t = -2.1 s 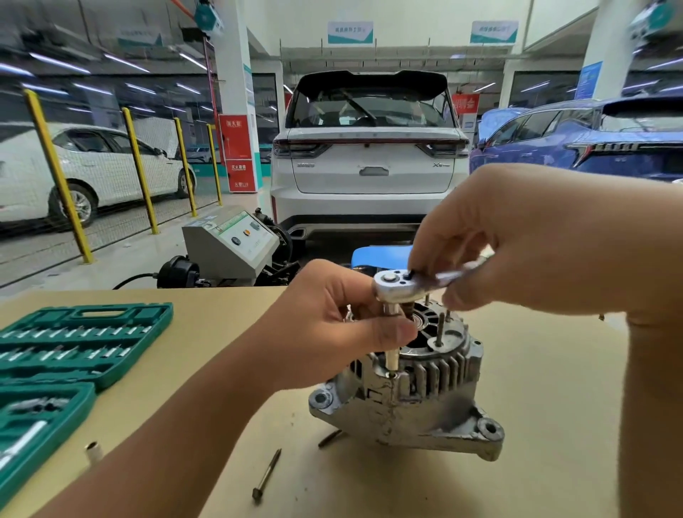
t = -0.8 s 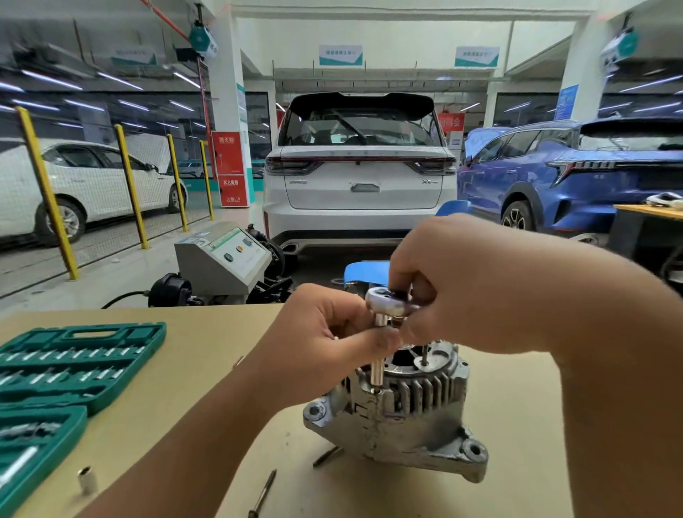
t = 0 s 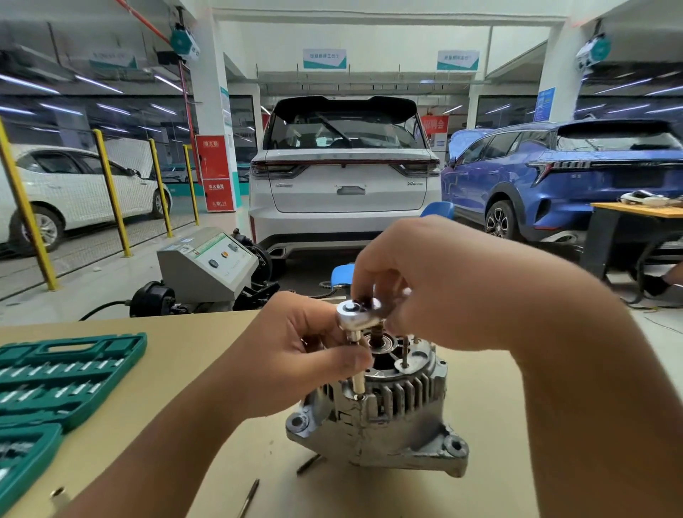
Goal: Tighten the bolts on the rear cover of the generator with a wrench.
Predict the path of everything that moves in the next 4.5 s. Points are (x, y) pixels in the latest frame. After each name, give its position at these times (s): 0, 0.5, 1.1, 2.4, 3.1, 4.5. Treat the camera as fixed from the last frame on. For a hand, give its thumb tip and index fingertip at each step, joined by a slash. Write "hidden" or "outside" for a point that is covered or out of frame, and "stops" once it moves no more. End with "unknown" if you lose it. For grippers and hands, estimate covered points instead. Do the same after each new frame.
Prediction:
small ratchet wrench with black handle: (376, 311) (382, 314) (373, 309) (376, 302) (388, 306) (359, 305)
slim chrome socket extension: (356, 363) (355, 363) (357, 360) (360, 365) (366, 366) (337, 359)
left hand: (370, 356)/(361, 364) (372, 348)/(369, 356) (377, 350)/(365, 364) (370, 355)/(367, 359) (382, 355)/(382, 367) (355, 344)/(360, 325)
right hand: (387, 307)/(358, 307) (386, 312)/(377, 314) (385, 304)/(366, 311) (387, 299)/(355, 304) (393, 306)/(377, 310) (360, 310)/(371, 308)

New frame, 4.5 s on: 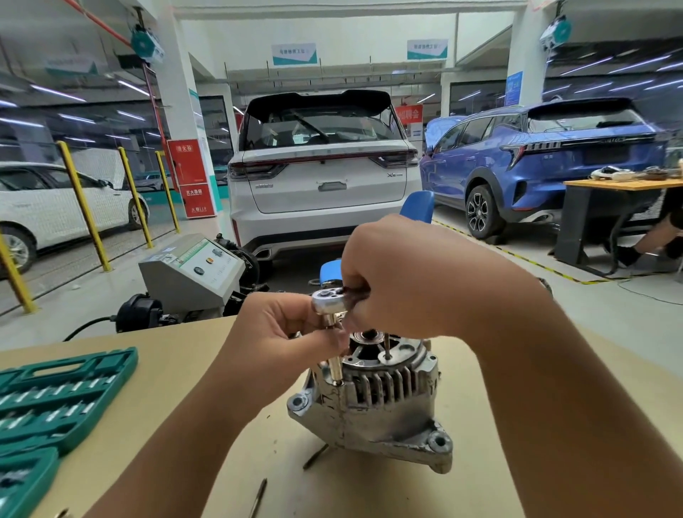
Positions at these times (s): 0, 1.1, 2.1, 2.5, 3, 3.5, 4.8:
small ratchet wrench with black handle: (350, 298) (362, 304) (357, 306) (354, 300) (358, 308) (363, 290) (367, 292)
right hand: (351, 303)/(362, 300) (364, 308)/(372, 304) (360, 309)/(356, 298) (362, 302)/(353, 298) (349, 324)/(366, 319) (377, 286)/(358, 299) (385, 287)/(353, 295)

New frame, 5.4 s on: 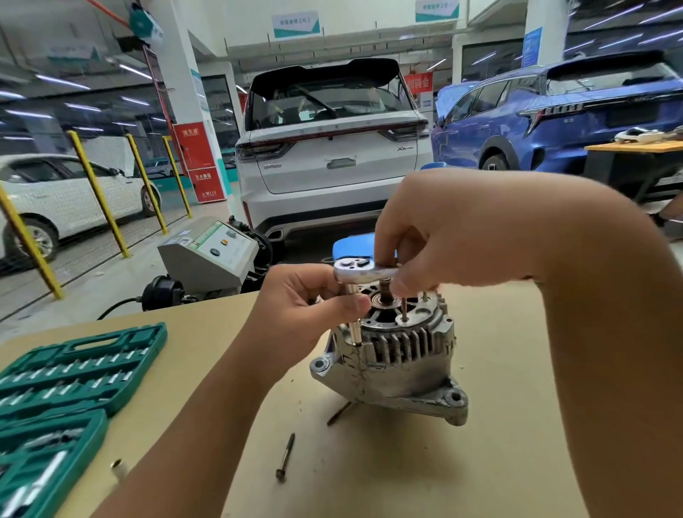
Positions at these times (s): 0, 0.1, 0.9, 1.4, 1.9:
small ratchet wrench with black handle: (384, 272) (378, 257) (410, 284) (380, 255) (408, 285)
right hand: (387, 281)/(386, 281) (386, 257)/(371, 266) (389, 298)/(399, 284) (392, 254)/(370, 259) (384, 297)/(397, 292)

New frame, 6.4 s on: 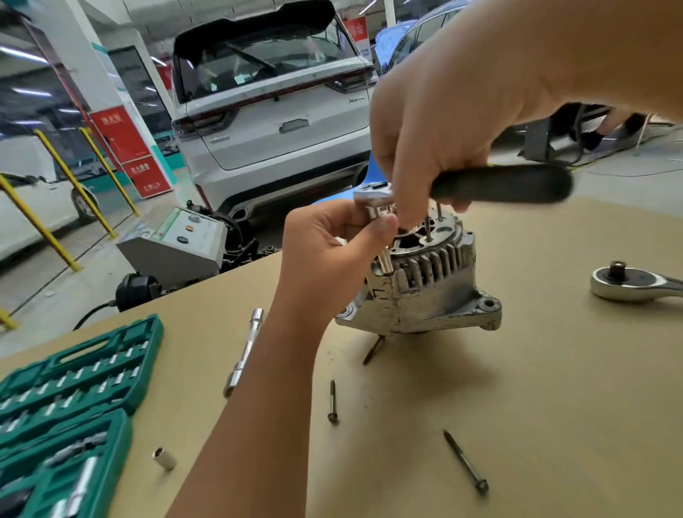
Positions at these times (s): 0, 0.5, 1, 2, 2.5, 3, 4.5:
small ratchet wrench with black handle: hidden hidden (397, 190) hidden hidden (432, 116) hidden
left hand: (391, 222)/(396, 221) (387, 224)/(391, 215) (386, 228)/(390, 222) (384, 229)/(389, 224) (384, 233)/(394, 215) (385, 237)/(390, 232) (396, 239)/(388, 225)

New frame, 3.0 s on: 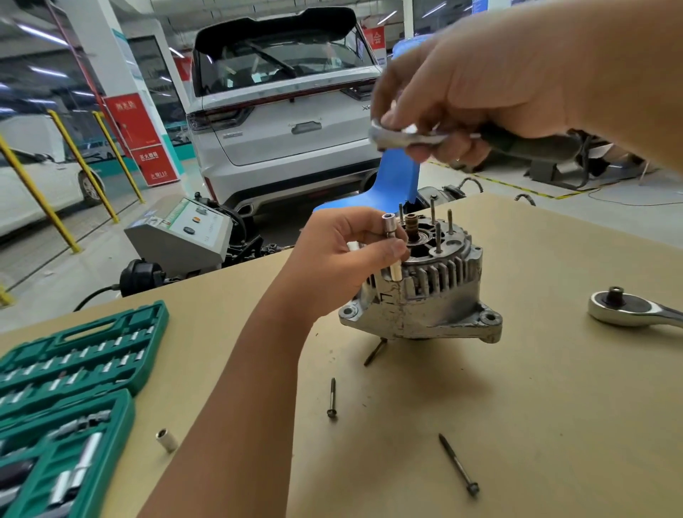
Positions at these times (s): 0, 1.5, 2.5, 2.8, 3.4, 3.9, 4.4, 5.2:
small ratchet wrench with black handle: (454, 137) hidden (401, 200) (398, 202) (401, 205) (408, 199) (410, 190) (482, 148)
slim chrome socket extension: (393, 248) (395, 264) (399, 250) (400, 250) (392, 251) (398, 254) (395, 247) (425, 194)
left hand: (398, 245)/(403, 241) (408, 248)/(402, 234) (419, 241)/(407, 247) (418, 241)/(414, 243) (398, 240)/(406, 242) (401, 251)/(402, 248) (404, 235)/(404, 239) (387, 266)/(381, 254)
right hand: (376, 130)/(369, 127) (372, 223)/(383, 227) (388, 201)/(394, 197) (374, 213)/(384, 205) (402, 211)/(375, 206) (422, 187)/(397, 217) (407, 210)/(387, 209) (457, 177)/(461, 153)

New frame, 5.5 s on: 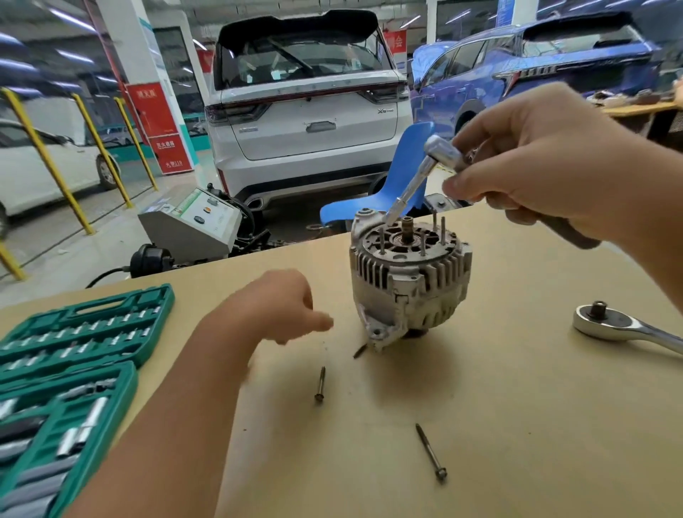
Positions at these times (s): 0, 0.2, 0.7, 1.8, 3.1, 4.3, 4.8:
small ratchet wrench with black handle: (480, 176) (433, 170) (391, 205) (452, 149) (466, 135) (395, 182) (383, 189)
slim chrome socket extension: (409, 193) (370, 185) (363, 235) (388, 159) (393, 143) (384, 229) (375, 234)
silver generator (alternator): (409, 281) (409, 281) (403, 280) (426, 275) (445, 278) (417, 274) (417, 274)
long dark bolt: (321, 385) (321, 389) (301, 320) (405, 261) (458, 250) hidden hidden
left hand: (331, 317)/(311, 315) (332, 386)/(321, 367) (297, 303)/(317, 308) (402, 271)/(421, 270) (443, 260)/(447, 242) (375, 269)/(382, 256) (377, 267)/(375, 258)
right hand: (440, 194)/(445, 171) (402, 186)/(408, 168) (378, 223)/(400, 233) (405, 133)/(420, 144) (417, 110)/(431, 123) (379, 194)/(378, 183) (365, 201)/(364, 189)

